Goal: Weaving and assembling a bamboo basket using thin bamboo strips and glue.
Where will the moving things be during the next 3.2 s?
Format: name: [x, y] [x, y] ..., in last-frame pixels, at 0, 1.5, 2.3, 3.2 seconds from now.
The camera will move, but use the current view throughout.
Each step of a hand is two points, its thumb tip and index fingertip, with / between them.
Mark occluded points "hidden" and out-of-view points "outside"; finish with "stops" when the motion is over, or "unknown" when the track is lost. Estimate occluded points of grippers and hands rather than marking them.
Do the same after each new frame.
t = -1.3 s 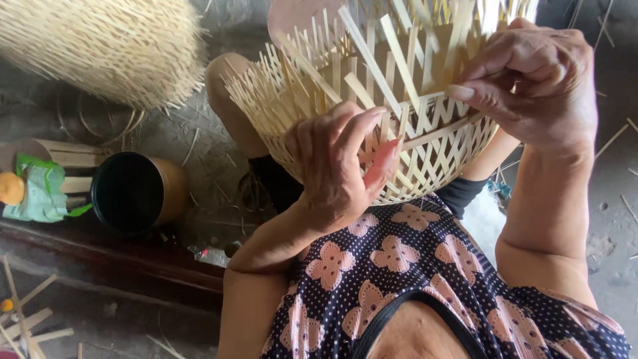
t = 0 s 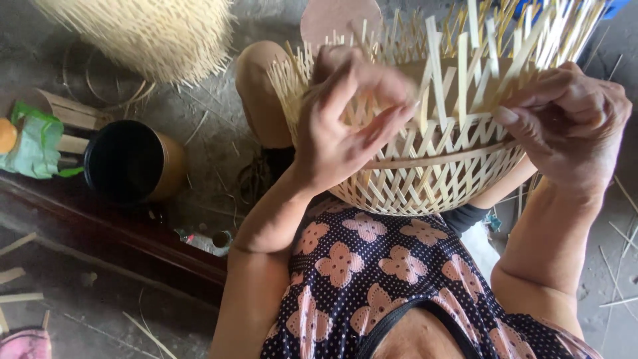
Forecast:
partly woven open bamboo basket: [424, 120] [441, 109] [449, 115] [457, 114]
long thin bamboo weaving strip: [464, 118] [603, 95] [503, 124] [614, 142]
left hand: [413, 102]/[378, 44] [443, 126]/[470, 98] [462, 124]/[470, 109] [454, 120]/[465, 109]
right hand: [499, 110]/[520, 110] [511, 116]/[543, 102] [489, 98]/[502, 83] [487, 121]/[499, 82]

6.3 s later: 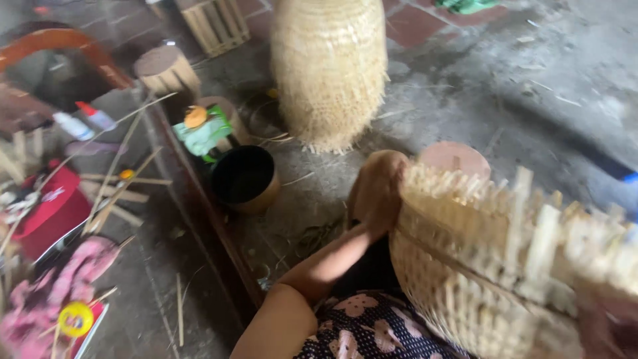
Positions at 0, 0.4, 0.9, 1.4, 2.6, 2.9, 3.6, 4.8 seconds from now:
partly woven open bamboo basket: [508, 259] [546, 259] [548, 252] [557, 258] outside [622, 294] [563, 271] [563, 266]
long thin bamboo weaving strip: hidden [562, 272] outside [586, 282] [576, 277] [575, 298] outside [609, 288]
left hand: [398, 178]/[397, 156] [480, 228]/[480, 208] [546, 281]/[580, 257] [551, 271]/[566, 259] [572, 277]/[563, 262] [556, 265]/[548, 252] [559, 271]/[560, 258] [596, 279]/[573, 258]
right hand: [600, 308]/[609, 316] [591, 282]/[613, 294] outside [593, 271]/[609, 256] [600, 259]/[618, 250] [588, 265]/[610, 245] [569, 283]/[594, 276] [609, 293]/[636, 301]

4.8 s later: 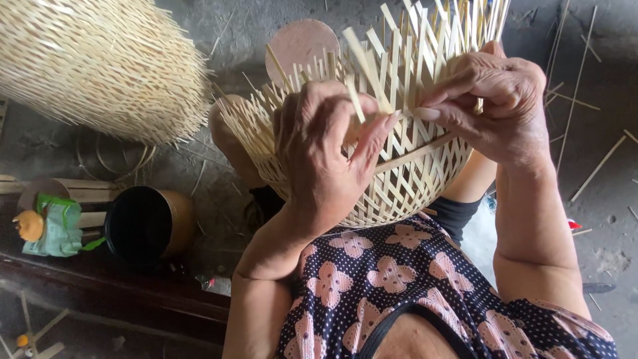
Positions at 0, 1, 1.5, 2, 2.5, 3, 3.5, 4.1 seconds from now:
partly woven open bamboo basket: [369, 125] [358, 135] [380, 138] [387, 123] [378, 139] [366, 140] [368, 138] [367, 133]
long thin bamboo weaving strip: [409, 114] [358, 137] [389, 136] [413, 102] [405, 113] [391, 133] [394, 128] [396, 125]
left hand: [393, 116]/[364, 114] [274, 152]/[257, 145] [312, 131]/[298, 117] [338, 138]/[329, 140] [338, 138]/[326, 134] [343, 120]/[307, 78] [360, 113]/[325, 70] [366, 127]/[351, 119]
right hand: [415, 115]/[434, 105] [422, 113]/[444, 112] [456, 109]/[463, 101] [493, 78]/[492, 79] [475, 108]/[480, 109] [425, 118]/[439, 121] [420, 119]/[435, 119] [413, 117]/[431, 117]

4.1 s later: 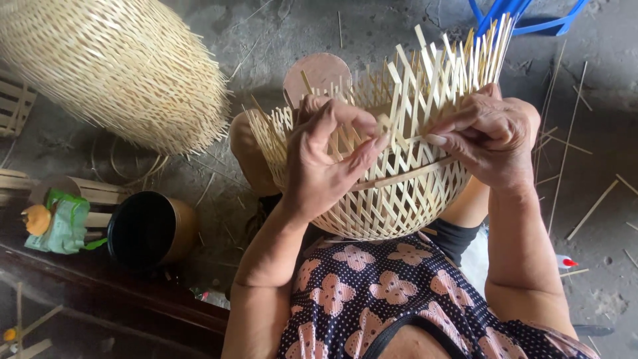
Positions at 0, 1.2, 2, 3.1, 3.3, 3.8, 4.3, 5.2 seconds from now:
partly woven open bamboo basket: [384, 145] [391, 144] [394, 153] [400, 137] [401, 134] [395, 137] [398, 135] [387, 136]
long thin bamboo weaving strip: [411, 140] [386, 147] [452, 143] [433, 130] [464, 136] [487, 147] [488, 151] [491, 154]
left hand: [384, 139]/[372, 129] [314, 153]/[296, 141] [316, 153]/[301, 136] unknown
right hand: [426, 135]/[442, 135] [440, 131]/[450, 140] [459, 142]/[479, 131] [489, 123]/[512, 95] [508, 125]/[514, 119] [444, 126]/[442, 109] [444, 139]/[440, 117] [439, 144]/[446, 128]

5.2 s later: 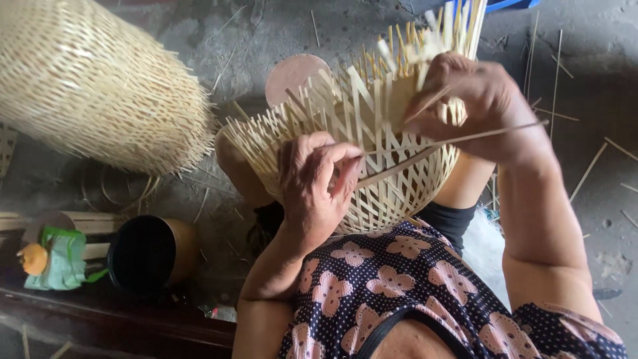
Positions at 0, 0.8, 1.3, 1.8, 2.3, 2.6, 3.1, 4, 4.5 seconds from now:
long thin bamboo weaving strip: [454, 140] [455, 139] [461, 154] [462, 178] [419, 128] [391, 132] [387, 136] [382, 140] [383, 141]
left hand: [360, 161]/[351, 148] [363, 160]/[351, 149] [366, 164]/[348, 155] [368, 164]/[353, 160] [358, 161]/[346, 154] [354, 154]/[344, 147] [366, 144]/[341, 139] [331, 141]/[294, 117] [384, 180]/[343, 151]
right hand: [403, 136]/[407, 121] [391, 142]/[395, 126] [376, 150]/[377, 129] [367, 157]/[369, 136] [375, 157]/[373, 142] [412, 105]/[423, 89] [405, 124]/[424, 112] [404, 126]/[427, 117] [409, 130]/[431, 124]

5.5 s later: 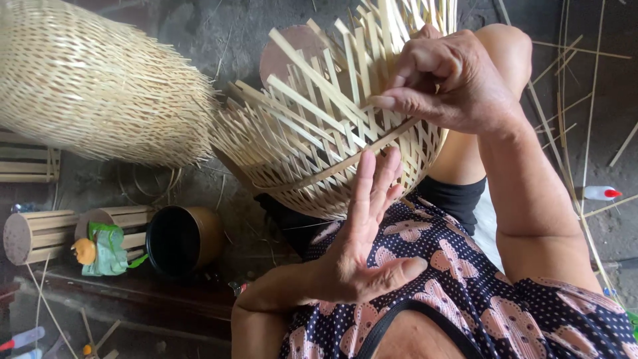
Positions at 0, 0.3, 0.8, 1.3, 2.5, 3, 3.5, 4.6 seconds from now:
partly woven open bamboo basket: [334, 120] [327, 117] [328, 119] [336, 120] [331, 131] [334, 130] [331, 139] [330, 138]
long thin bamboo weaving strip: [354, 120] [352, 118] [367, 116] [356, 122] [365, 129] [380, 127] [358, 140] [355, 137]
left hand: [415, 269]/[357, 158] [411, 239]/[366, 161] [385, 152]/[342, 120] [417, 261]/[366, 162] [383, 177]/[325, 152] [391, 165]/[355, 130] [301, 152]/[283, 142] [303, 138]/[293, 140]
right hand: [380, 108]/[402, 98] [381, 106]/[407, 96] [386, 108]/[410, 98] [385, 112]/[409, 100] [394, 121]/[400, 109] [398, 126]/[417, 118] [403, 112]/[423, 104] [395, 116]/[418, 104]

